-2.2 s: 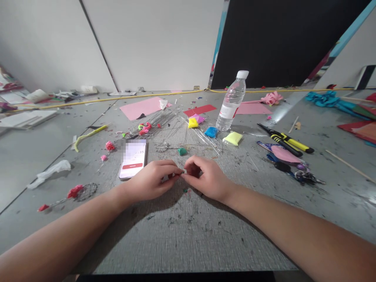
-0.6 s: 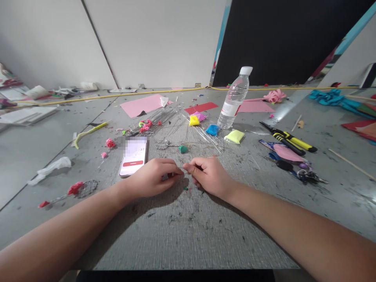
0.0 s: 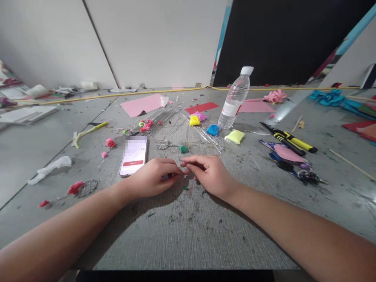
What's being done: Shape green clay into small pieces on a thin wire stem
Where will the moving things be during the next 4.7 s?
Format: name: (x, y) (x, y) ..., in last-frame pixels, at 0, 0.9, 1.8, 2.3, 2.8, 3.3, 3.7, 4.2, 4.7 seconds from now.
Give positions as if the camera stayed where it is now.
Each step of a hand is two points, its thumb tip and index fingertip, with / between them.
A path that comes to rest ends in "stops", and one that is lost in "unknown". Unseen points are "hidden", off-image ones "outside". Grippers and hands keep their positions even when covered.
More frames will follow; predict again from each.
green clay bit on thin wire: (182, 162) hidden (184, 163) hidden hidden hidden hidden (181, 173) (181, 176)
left hand: (179, 176)/(185, 179) (178, 176)/(183, 180) (178, 177)/(183, 181) (185, 180)/(179, 187) (184, 179)/(181, 186) (183, 178)/(181, 183) (181, 176)/(180, 183) (181, 175)/(176, 183) (179, 177)/(174, 186)
right hand: (186, 165)/(180, 165) (186, 160)/(191, 172) (187, 163)/(187, 163) (184, 177)/(178, 178) (182, 178)/(180, 180) (184, 179)/(175, 179) (184, 176)/(177, 177) (180, 178)/(178, 177) (178, 182)/(178, 175)

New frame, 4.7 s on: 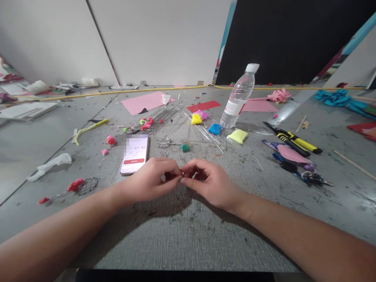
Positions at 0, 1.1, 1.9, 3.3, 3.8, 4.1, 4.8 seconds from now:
small green clay piece: (188, 187) (188, 187) hidden hidden hidden (185, 173) (184, 174)
green clay bit on thin wire: (183, 175) (185, 167) hidden hidden hidden hidden (193, 171)
left hand: (180, 176)/(175, 185) (177, 171)/(177, 178) (183, 195)/(186, 189) (186, 190)/(190, 190) (186, 188)/(190, 190) (183, 175)/(184, 179) (184, 180)/(183, 177)
right hand: (179, 181)/(179, 174) (186, 168)/(186, 170) (187, 168)/(184, 169) (186, 169)/(184, 169) (188, 166)/(185, 169) (189, 167)/(187, 171) (185, 177)/(188, 175)

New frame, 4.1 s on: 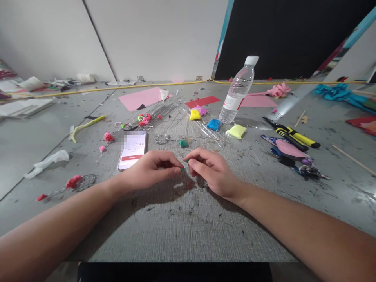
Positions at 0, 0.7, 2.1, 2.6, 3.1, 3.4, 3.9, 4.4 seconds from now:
small green clay piece: (182, 168) (181, 169) (181, 169) (182, 168) (177, 157) (180, 160) (175, 152) (178, 156)
green clay bit on thin wire: hidden (190, 166) (188, 167) (187, 166) (187, 164) (186, 163) (185, 160) (184, 159)
left hand: (181, 170)/(181, 174) (182, 175)/(180, 173) (183, 176)/(180, 174) (184, 176)/(182, 175) (181, 164)/(177, 162) (181, 164)/(179, 164) (177, 158)/(175, 158) (180, 162)/(177, 161)
right hand: (187, 163)/(185, 166) (182, 173)/(185, 170) (183, 173)/(184, 174) (185, 171)/(184, 172) (187, 159)/(184, 163) (188, 160)/(184, 162) (185, 162)/(181, 159) (184, 161)/(182, 159)

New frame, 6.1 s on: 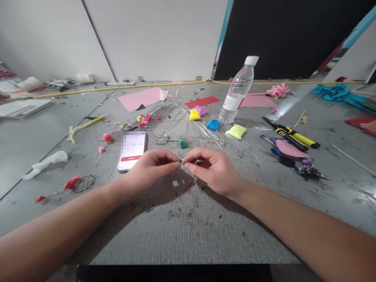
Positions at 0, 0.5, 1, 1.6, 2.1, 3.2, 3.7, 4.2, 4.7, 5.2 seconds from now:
right hand: (184, 166)/(183, 165) (182, 167)/(184, 161) (183, 165)/(184, 159) (182, 169)/(186, 162) (182, 168)/(186, 162) (182, 169)/(185, 164) (181, 166)/(184, 164) (180, 166)/(185, 167) (179, 170)/(183, 171) (179, 171)/(186, 175)

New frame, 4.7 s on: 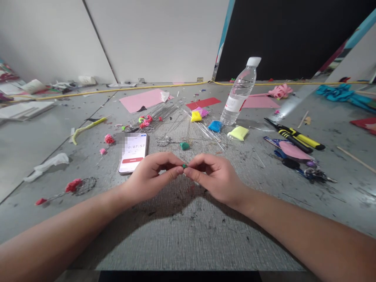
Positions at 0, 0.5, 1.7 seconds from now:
small green clay piece: (184, 166) (185, 168) (180, 173)
right hand: (181, 173)/(186, 173) (182, 173)/(189, 178) (188, 155)/(197, 162)

